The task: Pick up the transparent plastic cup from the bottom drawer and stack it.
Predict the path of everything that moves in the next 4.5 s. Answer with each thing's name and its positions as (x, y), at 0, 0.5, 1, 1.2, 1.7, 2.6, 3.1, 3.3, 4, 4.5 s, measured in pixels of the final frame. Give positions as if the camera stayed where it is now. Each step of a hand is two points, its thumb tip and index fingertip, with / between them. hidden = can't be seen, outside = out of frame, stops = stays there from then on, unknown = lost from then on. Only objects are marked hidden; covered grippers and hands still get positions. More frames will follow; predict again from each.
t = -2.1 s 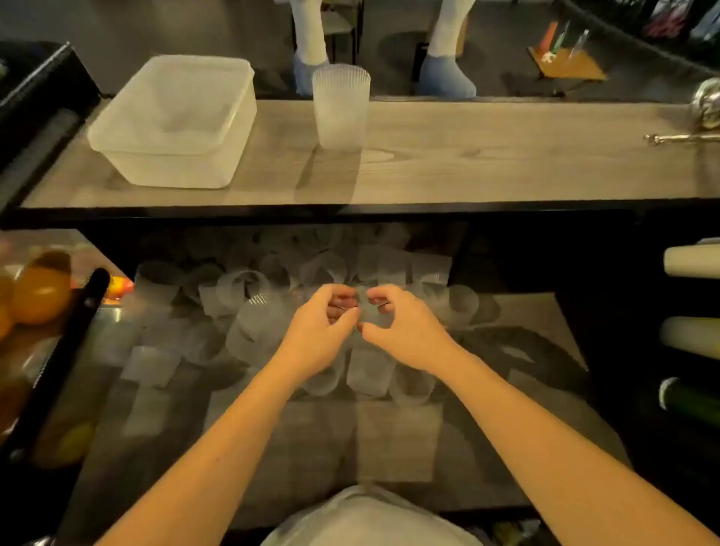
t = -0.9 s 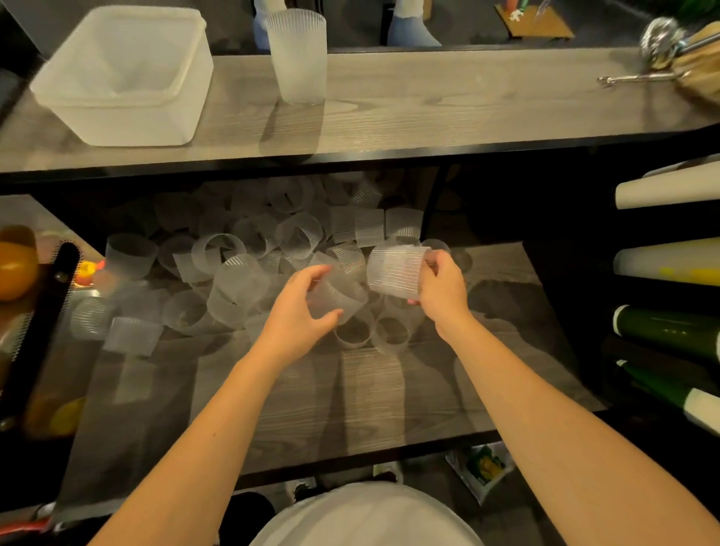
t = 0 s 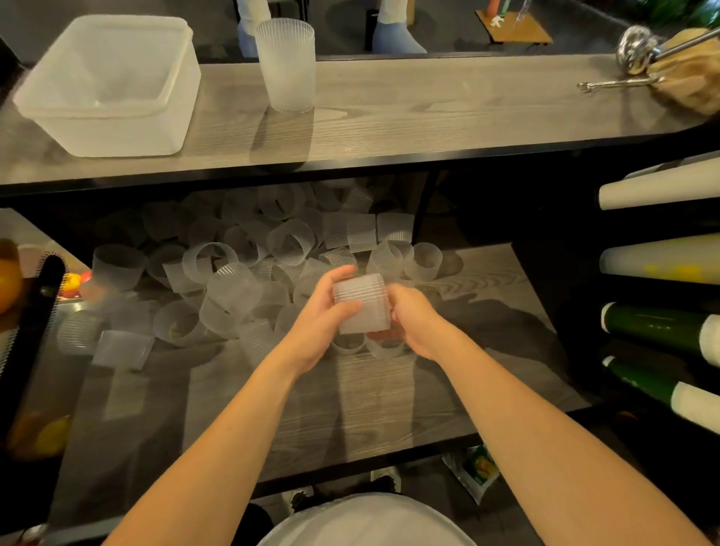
stack of translucent ribbed plastic cups: (363, 304) (414, 319) (406, 312) (408, 326) (445, 335) (391, 333) (376, 328) (377, 324) (357, 331) (361, 311)
translucent plastic cup: (348, 339) (350, 332) (378, 336) hidden hidden hidden hidden hidden hidden hidden
translucent plastic cup: (386, 342) (386, 342) (390, 337) (392, 335) (396, 330) (355, 337) hidden hidden hidden hidden
translucent plastic cup: hidden (306, 329) (306, 329) (306, 329) (306, 329) (306, 329) (306, 329) (301, 306) hidden hidden
translucent plastic cup: hidden hidden hidden hidden hidden hidden hidden hidden (308, 309) (331, 349)
left hand: (361, 304)/(357, 268) (351, 355)/(348, 345) (367, 315)/(384, 303) (369, 296)/(367, 278) (385, 339)/(381, 312) (368, 341)/(347, 316) (318, 322)/(272, 297) (306, 320)/(275, 292) (311, 327)/(296, 311) (315, 343)/(322, 344)
right hand: (376, 286)/(354, 296) (408, 298)/(418, 307) (396, 297)/(384, 296) (398, 310)/(386, 307) (438, 312)/(443, 324) (392, 314)/(377, 314) (373, 305)/(374, 313) (376, 303)/(376, 309) (356, 308)/(366, 308) (365, 290)/(369, 289)

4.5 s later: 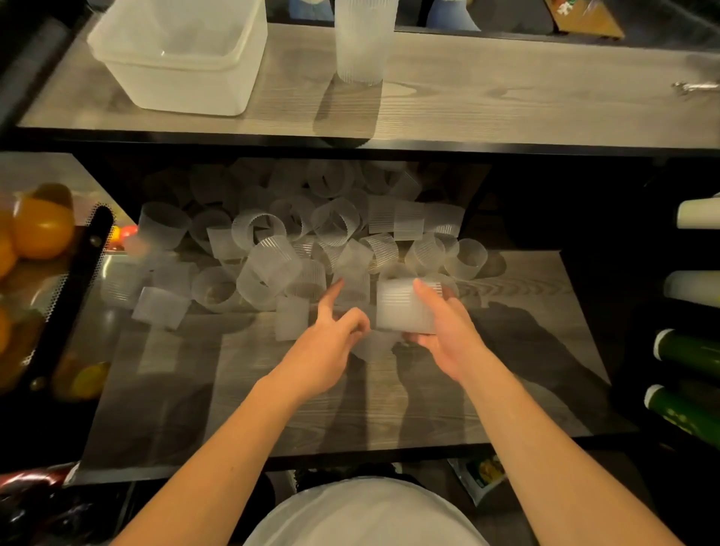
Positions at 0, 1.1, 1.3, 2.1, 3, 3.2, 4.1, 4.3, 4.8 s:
stack of translucent ribbed plastic cups: (407, 306) (371, 311) (369, 303) (322, 306) (323, 297) (336, 296) (335, 297) (332, 294) (341, 301)
translucent plastic cup: (291, 317) (304, 315) (302, 302) hidden hidden hidden hidden hidden hidden
translucent plastic cup: (273, 261) (273, 261) (273, 261) (273, 261) (300, 301) hidden hidden hidden hidden
translucent plastic cup: hidden hidden hidden hidden hidden hidden (245, 278) (250, 278) (277, 294)
left hand: (354, 332)/(363, 334) (310, 315)/(295, 313) (288, 306)/(298, 299) (284, 289)/(308, 290) (292, 297)/(291, 294) (282, 284)/(263, 270) (313, 300)/(309, 265) (270, 290)/(249, 259) (291, 305)/(278, 263)
right hand: (413, 284)/(414, 284) (376, 296)/(383, 295) (377, 284)/(382, 284) (330, 281)/(320, 286) (333, 274)/(327, 279) (344, 274)/(344, 278) (347, 275)/(343, 279) (342, 274)/(346, 274) (349, 280)/(349, 284)

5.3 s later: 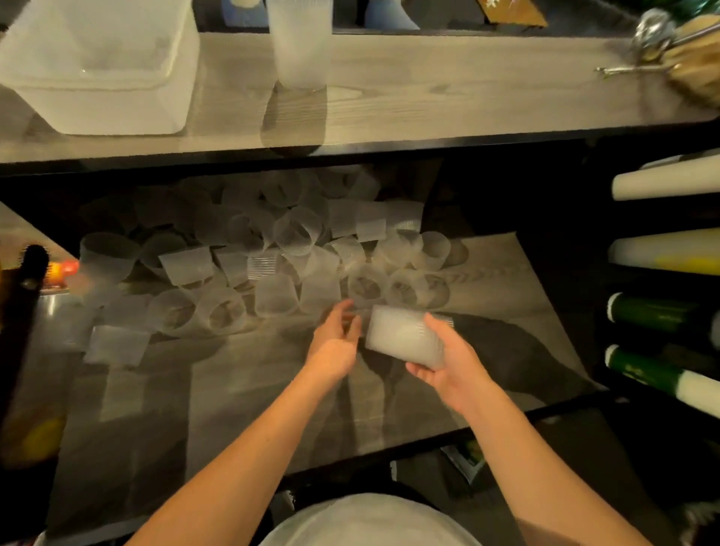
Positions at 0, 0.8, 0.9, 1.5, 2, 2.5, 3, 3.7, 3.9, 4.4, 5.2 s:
stack of translucent ribbed plastic cups: (407, 335) (462, 314) (457, 307) (436, 316) (448, 311) (427, 308) (405, 320) (394, 321) (371, 320) (359, 319) (296, 314)
translucent plastic cup: (408, 289) (393, 310) (385, 315) (388, 310) hidden hidden hidden hidden hidden hidden hidden
translucent plastic cup: (367, 286) (367, 286) (367, 286) (367, 286) (367, 286) (381, 312) hidden hidden hidden hidden hidden
translucent plastic cup: (319, 293) (319, 293) (319, 293) (319, 293) (319, 293) (319, 293) (320, 291) (336, 308) hidden hidden hidden
translucent plastic cup: (276, 295) (276, 295) (276, 295) (276, 295) (276, 295) (276, 295) (276, 295) (276, 295) (276, 295) (264, 299) (254, 313)
left hand: (357, 319)/(351, 305) (399, 336)/(400, 335) (387, 346)/(387, 342) (399, 309)/(378, 266) (363, 307)/(361, 303) (372, 314)/(375, 278) (333, 297)/(316, 270) (328, 300)/(333, 295) (334, 317)/(339, 316) (293, 313)/(287, 296) (235, 303)/(230, 292)
right hand: (419, 317)/(417, 324) (481, 299)/(479, 304) (474, 293)/(468, 298) (452, 300)/(439, 300) (467, 299)/(463, 305) (445, 296)/(438, 296) (422, 307)/(424, 313) (411, 307)/(410, 310) (390, 306)/(396, 311) (378, 305)/(388, 310) (314, 296)/(326, 299)

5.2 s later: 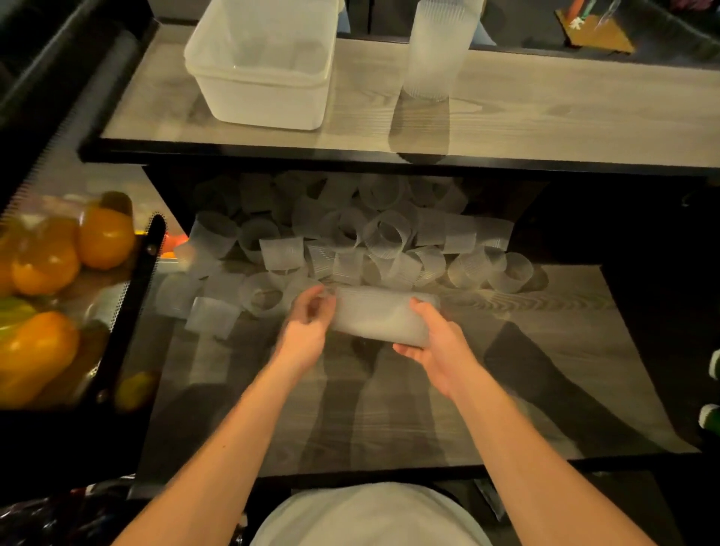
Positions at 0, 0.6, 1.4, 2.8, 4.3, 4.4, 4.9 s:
stack of translucent ribbed plastic cups: (384, 315) (371, 305) (320, 311) (314, 298) (305, 295) (317, 291) (323, 289)
translucent plastic cup: (299, 295) (327, 335) hidden hidden hidden hidden hidden
translucent plastic cup: (210, 317) (210, 317) (196, 326) hidden hidden hidden hidden
translucent plastic cup: (224, 288) (224, 288) (224, 288) (212, 301) hidden hidden hidden
translucent plastic cup: (177, 295) (177, 295) (177, 295) (177, 295) (217, 309) (233, 305) hidden
left hand: (330, 296)/(323, 284) (307, 305)/(316, 307) (245, 327)/(210, 298) (223, 312)/(214, 309) (201, 301)/(198, 289) (206, 292)/(217, 286) (247, 288)/(240, 272)
right hand: (406, 300)/(411, 305) (391, 289)/(394, 290) (336, 289)/(356, 283) (334, 278)/(344, 276) (329, 275)/(334, 278) (339, 272)/(345, 277) (347, 267)/(355, 271)

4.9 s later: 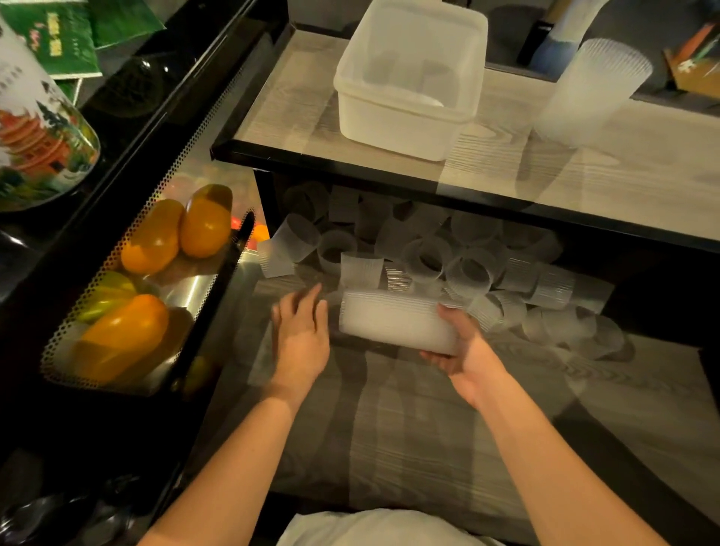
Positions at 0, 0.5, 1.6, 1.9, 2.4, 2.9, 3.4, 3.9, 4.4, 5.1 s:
stack of translucent ribbed plastic cups: (399, 321) (413, 323) (452, 298) (450, 306) (445, 310) (443, 312) (452, 327) (494, 328) (491, 319) (529, 338)
translucent plastic cup: (361, 271) (361, 271) (367, 258) (372, 296) hidden hidden hidden hidden hidden hidden
translucent plastic cup: hidden hidden hidden hidden (362, 274) (356, 297) hidden hidden hidden hidden
left hand: (324, 304)/(319, 286) (352, 341)/(335, 285) (371, 275)/(354, 256) (383, 312)/(386, 258) (367, 277)/(357, 256) (350, 302)/(347, 280) (400, 296)/(400, 283) (444, 274)/(440, 235) (451, 278)/(421, 270) (475, 278)/(468, 281)
right hand: (431, 306)/(434, 309) (447, 311)/(448, 316) (496, 298)/(487, 302) (490, 298)/(486, 302) (489, 305)/(484, 307) (485, 309)/(481, 312) (490, 321)/(485, 323) (540, 336)/(532, 333) (541, 335)/(523, 330) (582, 347)/(562, 342)

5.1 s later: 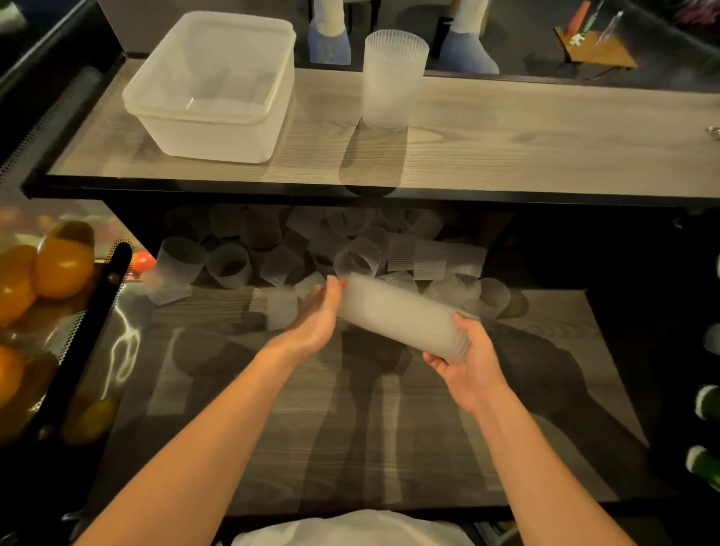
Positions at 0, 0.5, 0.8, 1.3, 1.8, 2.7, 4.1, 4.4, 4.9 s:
stack of translucent ribbed plastic cups: (404, 316) (430, 320) (421, 317) (395, 349) (375, 354) (380, 346) (399, 317) (409, 331) (431, 337)
translucent plastic cup: (312, 289) (311, 306) (310, 315) (309, 331) (310, 343) hidden hidden hidden hidden
translucent plastic cup: (281, 307) (281, 307) (281, 307) (281, 307) (281, 307) (296, 320) hidden hidden hidden
translucent plastic cup: hidden hidden hidden (314, 290) (314, 290) (314, 290) (316, 298) (333, 307) hidden
left hand: (333, 271)/(345, 274) (361, 239)/(340, 256) (356, 272)/(351, 279) (317, 330)/(314, 301) (316, 333)/(323, 316) (278, 294)/(292, 299) (303, 288)/(309, 288) (322, 296)/(310, 277) (357, 283)/(330, 283)
right hand: (450, 315)/(443, 313) (476, 322)/(470, 321) (470, 319)/(463, 318) (439, 337)/(432, 335) (420, 345)/(414, 342) (425, 342)/(424, 341) (441, 317)/(442, 321) (450, 327)/(447, 330) (480, 339)/(479, 339)

